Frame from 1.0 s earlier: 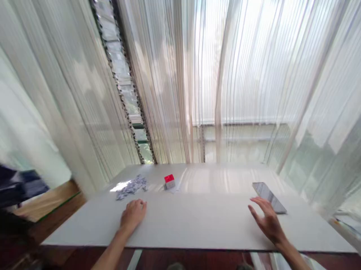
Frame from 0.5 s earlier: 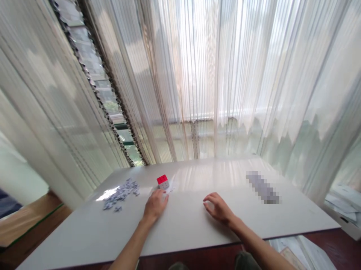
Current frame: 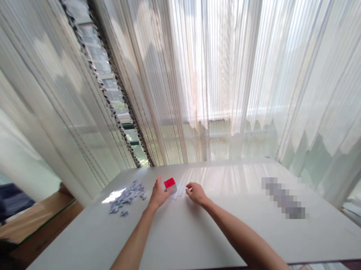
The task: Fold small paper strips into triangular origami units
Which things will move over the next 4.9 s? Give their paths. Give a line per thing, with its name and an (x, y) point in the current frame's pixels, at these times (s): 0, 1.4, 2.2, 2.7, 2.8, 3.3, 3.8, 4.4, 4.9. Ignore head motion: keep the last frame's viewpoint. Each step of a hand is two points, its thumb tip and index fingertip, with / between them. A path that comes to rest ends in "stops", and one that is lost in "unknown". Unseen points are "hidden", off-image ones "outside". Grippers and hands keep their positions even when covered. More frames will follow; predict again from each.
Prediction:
small white origami paper: (179, 192) (214, 187) (219, 195) (217, 196) (217, 196) (215, 197) (216, 198) (218, 205) (218, 205)
left hand: (172, 189)/(163, 177) (183, 184)/(179, 178) (212, 199)/(210, 186) (214, 199)/(212, 196) (214, 198)/(208, 189) (213, 196)/(213, 195) (214, 196)/(213, 195) (215, 197)/(217, 201) (217, 198)/(219, 203)
right hand: (188, 190)/(187, 188) (222, 182)/(221, 186) (226, 192)/(224, 193) (223, 198)/(221, 195) (223, 198)/(222, 199) (221, 201)/(221, 204) stops

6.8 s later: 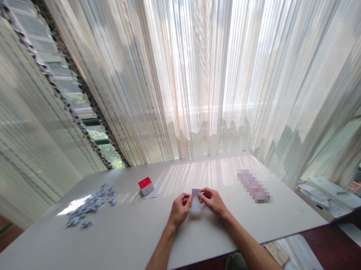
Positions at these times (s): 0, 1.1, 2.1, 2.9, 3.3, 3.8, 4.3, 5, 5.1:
small white origami paper: (196, 200) (197, 204) (198, 204) (198, 204) (193, 198) (197, 197) (196, 194) (192, 193) (193, 192)
left hand: (193, 198)/(194, 200) (191, 195)/(194, 201) (193, 197)/(196, 200) (194, 198)/(196, 200) (186, 192)/(187, 192) (196, 200)/(198, 203) (194, 198)/(195, 200) (188, 195)/(190, 192) (189, 196)/(191, 195)
right hand: (199, 196)/(198, 196) (198, 203)/(194, 200) (198, 199)/(197, 199) (198, 198)/(197, 201) (201, 194)/(200, 199) (201, 193)/(199, 196) (198, 199)/(198, 201) stops

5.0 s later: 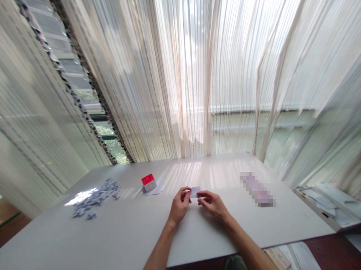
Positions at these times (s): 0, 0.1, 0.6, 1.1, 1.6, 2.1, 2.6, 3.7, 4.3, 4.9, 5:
small white origami paper: (195, 192) (196, 192) (198, 193) (198, 195) (194, 191) (194, 192) (194, 194) (195, 194) (195, 196) (196, 198) (197, 199)
left hand: (191, 194)/(192, 191) (192, 195)/(194, 194) (196, 198)/(197, 198) (197, 198)/(196, 198) (194, 196)/(188, 185) (195, 197)/(191, 186) (196, 197)/(196, 195) (196, 199)/(198, 194) (191, 193)/(195, 193) (199, 202)/(200, 201) (197, 198)/(201, 200)
right hand: (200, 201)/(198, 195) (200, 201)/(197, 195) (201, 197)/(201, 189) (201, 197)/(200, 195) (201, 198)/(199, 197) (200, 198)/(197, 201) (201, 198)/(197, 204) (199, 199)/(198, 202) (199, 200)/(199, 203) (202, 195)/(202, 197) (202, 196)/(201, 199)

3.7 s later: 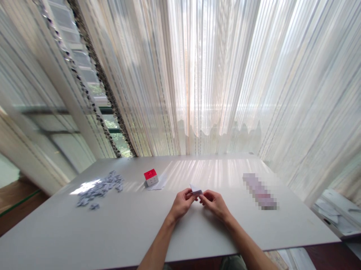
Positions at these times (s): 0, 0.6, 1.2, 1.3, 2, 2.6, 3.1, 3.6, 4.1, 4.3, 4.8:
small white origami paper: (196, 191) (197, 193) (198, 195) (199, 197) (200, 197) stops
left hand: (198, 196)/(199, 192) (193, 191)/(197, 191) (200, 200)/(201, 199) (199, 196)/(202, 198) (200, 197)/(203, 204) (202, 200)/(204, 203) (202, 199)/(203, 203) (200, 197)/(203, 206) (200, 197)/(204, 201) (201, 198)/(205, 201) (203, 199)/(205, 204)

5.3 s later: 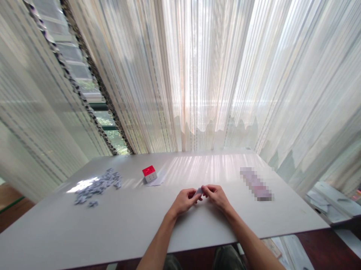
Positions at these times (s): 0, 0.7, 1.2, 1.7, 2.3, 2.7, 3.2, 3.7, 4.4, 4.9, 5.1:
right hand: (204, 187)/(203, 195) (201, 190)/(201, 193) (204, 186)/(202, 189) (204, 186)/(201, 189) (202, 188)/(201, 189) (203, 188)/(201, 189) (203, 188)/(201, 191) (204, 186)/(202, 188) (203, 187)/(202, 189) (209, 180)/(207, 176) (204, 186)/(201, 186)

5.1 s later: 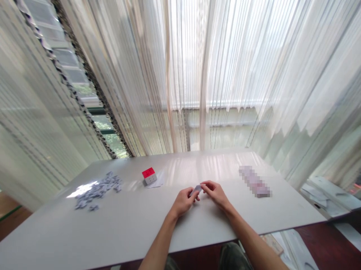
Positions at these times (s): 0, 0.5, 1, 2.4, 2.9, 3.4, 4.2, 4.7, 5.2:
small white origami paper: (198, 189) (198, 190) (199, 190) (193, 188) (198, 195) (199, 195) (200, 198) (204, 198) (204, 200)
left hand: (199, 192)/(199, 198) (200, 193)/(201, 198) (201, 194)/(201, 200) (193, 188)/(195, 189) (196, 191)/(198, 192) (196, 194)/(198, 192) (199, 196)/(201, 192) (201, 198)/(201, 193) (201, 198)/(202, 195)
right hand: (204, 186)/(201, 186) (203, 187)/(200, 189) (202, 188)/(200, 191) (199, 191)/(196, 193) (199, 193)/(198, 195) (201, 194)/(200, 197) (202, 194)/(200, 192) (205, 192)/(203, 192) (208, 194)/(204, 196)

